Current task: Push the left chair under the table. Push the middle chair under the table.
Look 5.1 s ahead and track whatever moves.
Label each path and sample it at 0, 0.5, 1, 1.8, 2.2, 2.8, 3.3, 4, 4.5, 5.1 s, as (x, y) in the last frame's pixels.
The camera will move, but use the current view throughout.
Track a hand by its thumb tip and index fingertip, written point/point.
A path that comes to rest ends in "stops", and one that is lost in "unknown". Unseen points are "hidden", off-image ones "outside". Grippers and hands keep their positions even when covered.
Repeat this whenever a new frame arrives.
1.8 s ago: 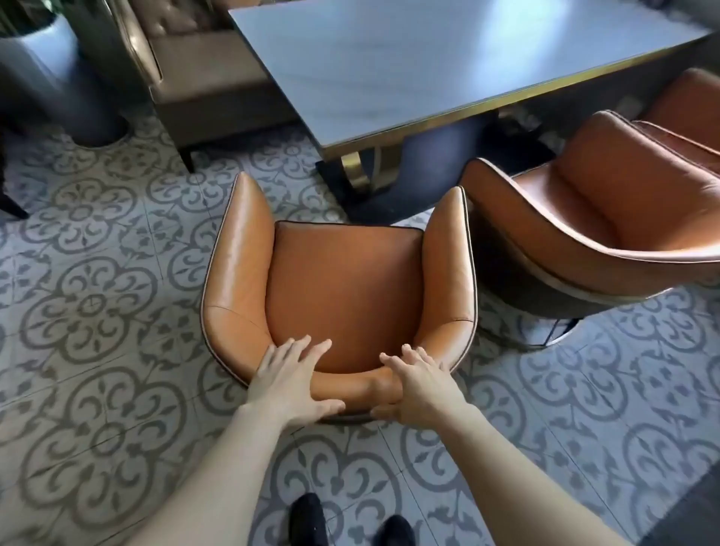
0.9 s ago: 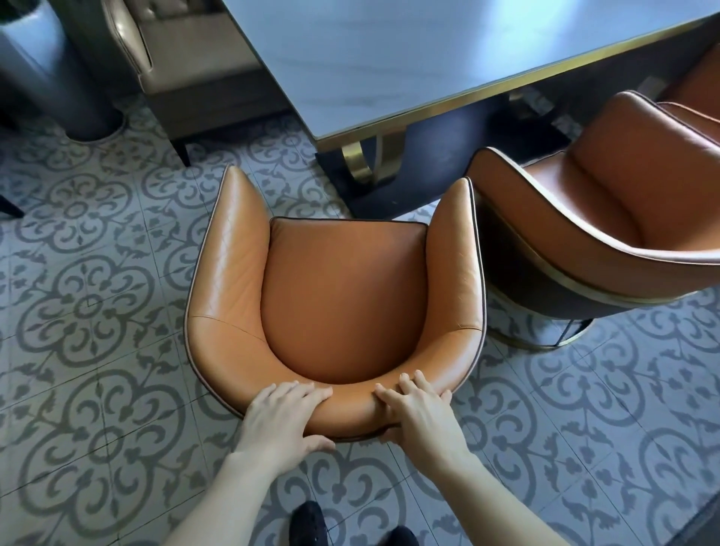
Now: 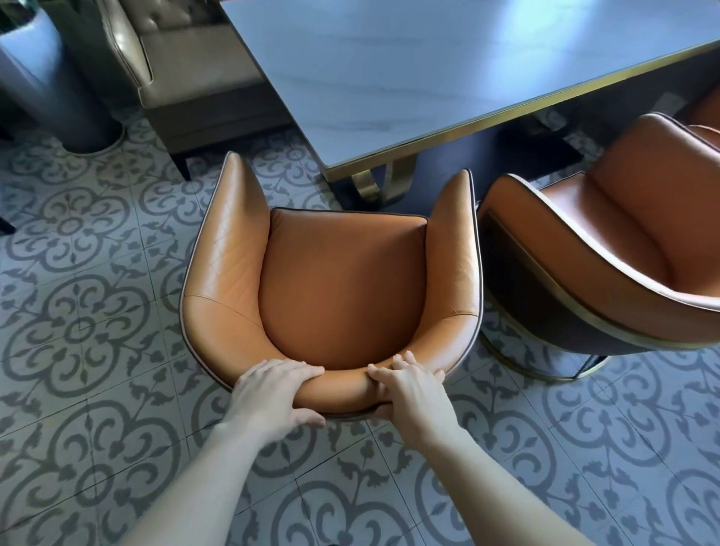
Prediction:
orange leather armchair: (338, 295) (330, 271) (328, 271) (447, 251) stops
orange leather armchair: (613, 248) (613, 248) (613, 248) (613, 248) (613, 248) (613, 248) (613, 248) (626, 254) (604, 235) (580, 215)
left hand: (330, 412)/(324, 356) (320, 362)/(314, 313) (331, 364)/(317, 317) outside/(629, 293) outside outside outside outside unknown
right hand: (378, 402)/(368, 358) (365, 357)/(359, 317) (358, 367)/(378, 314) outside outside outside outside outside unknown

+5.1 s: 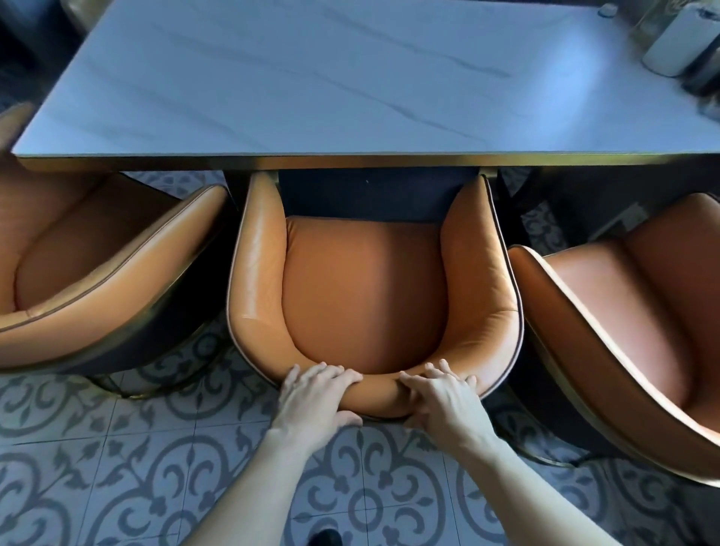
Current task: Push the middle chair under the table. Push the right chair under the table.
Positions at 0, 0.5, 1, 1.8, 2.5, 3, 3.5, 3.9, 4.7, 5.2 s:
orange leather armchair: (369, 302) (373, 279) (372, 274) (380, 275) stops
orange leather armchair: (630, 332) (630, 332) (630, 332) (630, 332) (630, 332) (630, 332) (630, 332) (656, 349) (631, 298) (616, 266)
left hand: (364, 413)/(359, 369) (382, 364)/(377, 327) (417, 379)/(398, 325) outside outside outside outside outside outside outside
right hand: (401, 416)/(397, 367) (417, 372)/(413, 325) (456, 376)/(471, 321) outside outside outside outside outside outside outside

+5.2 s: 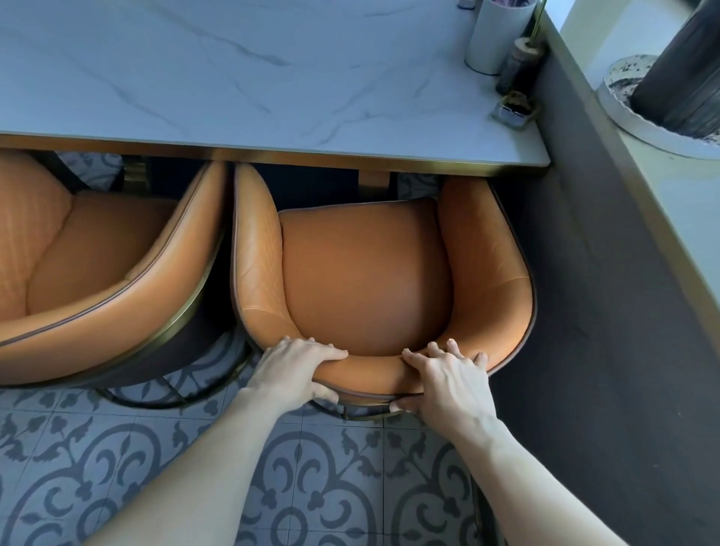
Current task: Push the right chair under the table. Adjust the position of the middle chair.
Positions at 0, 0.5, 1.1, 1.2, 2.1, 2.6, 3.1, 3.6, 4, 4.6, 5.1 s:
orange leather armchair: (377, 287) (372, 280) (374, 279) (374, 279) (363, 298) (364, 282) (371, 280) (369, 278) (371, 269) stops
left hand: (340, 399)/(347, 342) (344, 379)/(346, 330) (376, 383)/(383, 331) (375, 381)/(384, 330) (314, 400)/(339, 354) (317, 362)/(337, 317) (335, 364)/(352, 319) (347, 368)/(346, 322) (324, 364)/(308, 293) outside outside
right hand: (386, 401)/(405, 343) (382, 387)/(399, 328) (462, 378)/(456, 320) (460, 376)/(458, 322) (410, 415)/(419, 355) (408, 375)/(414, 319) (426, 375)/(429, 316) (416, 371)/(429, 321) (377, 363)/(402, 303) outside outside

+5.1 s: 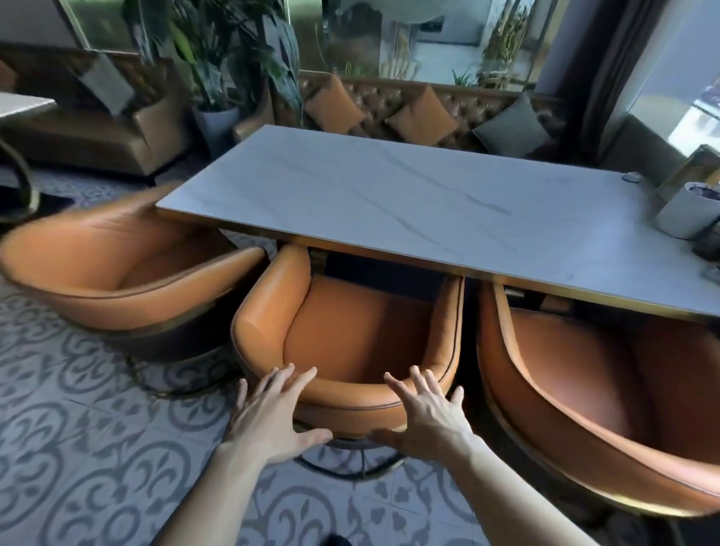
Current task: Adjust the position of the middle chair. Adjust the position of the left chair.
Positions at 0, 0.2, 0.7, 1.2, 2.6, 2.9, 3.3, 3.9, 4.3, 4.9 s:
orange leather armchair: (352, 343) (352, 343) (352, 343) (347, 348) (353, 338) (353, 333) stops
left hand: (332, 429)/(313, 361) (305, 406)/(296, 348) (291, 393)/(303, 348) (285, 390)/(301, 360) (303, 365)/(316, 337) (299, 362)/(307, 335) (265, 323)/(273, 290) (98, 272)/(120, 233) outside/(0, 223) outside
right hand: (370, 433)/(388, 370) (343, 419)/(364, 363) (331, 418)/(348, 366) (324, 407)/(342, 372) (339, 379)/(353, 351) (329, 370)/(351, 345) (296, 324)/(338, 310) (148, 283)/(214, 263) (11, 267)/(82, 241) outside/(45, 224)

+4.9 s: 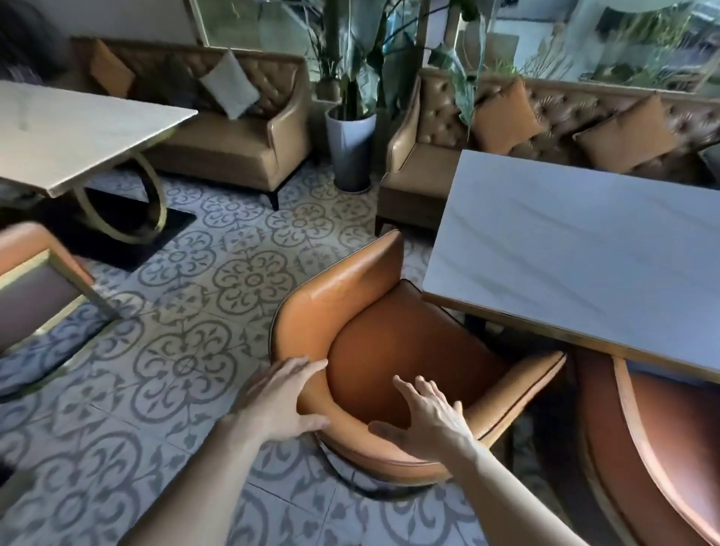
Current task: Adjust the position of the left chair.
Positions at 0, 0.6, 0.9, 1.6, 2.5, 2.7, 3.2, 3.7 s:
orange leather armchair: (394, 366) (394, 366) (394, 366) (387, 364) (419, 404) (419, 405) (432, 412) (437, 412)
left hand: (329, 419)/(326, 355) (288, 355)/(312, 314) (277, 376)/(313, 345) (288, 389)/(319, 361) (369, 490)/(386, 439) (375, 500)/(389, 446) (417, 523)/(418, 463) (419, 526)/(421, 467)
right hand: (371, 426)/(397, 374) (306, 386)/(350, 358) (284, 411)/(322, 378) (308, 421)/(330, 383) (409, 521)/(407, 470) (415, 528)/(413, 471) (459, 545)/(451, 485) outside/(451, 488)

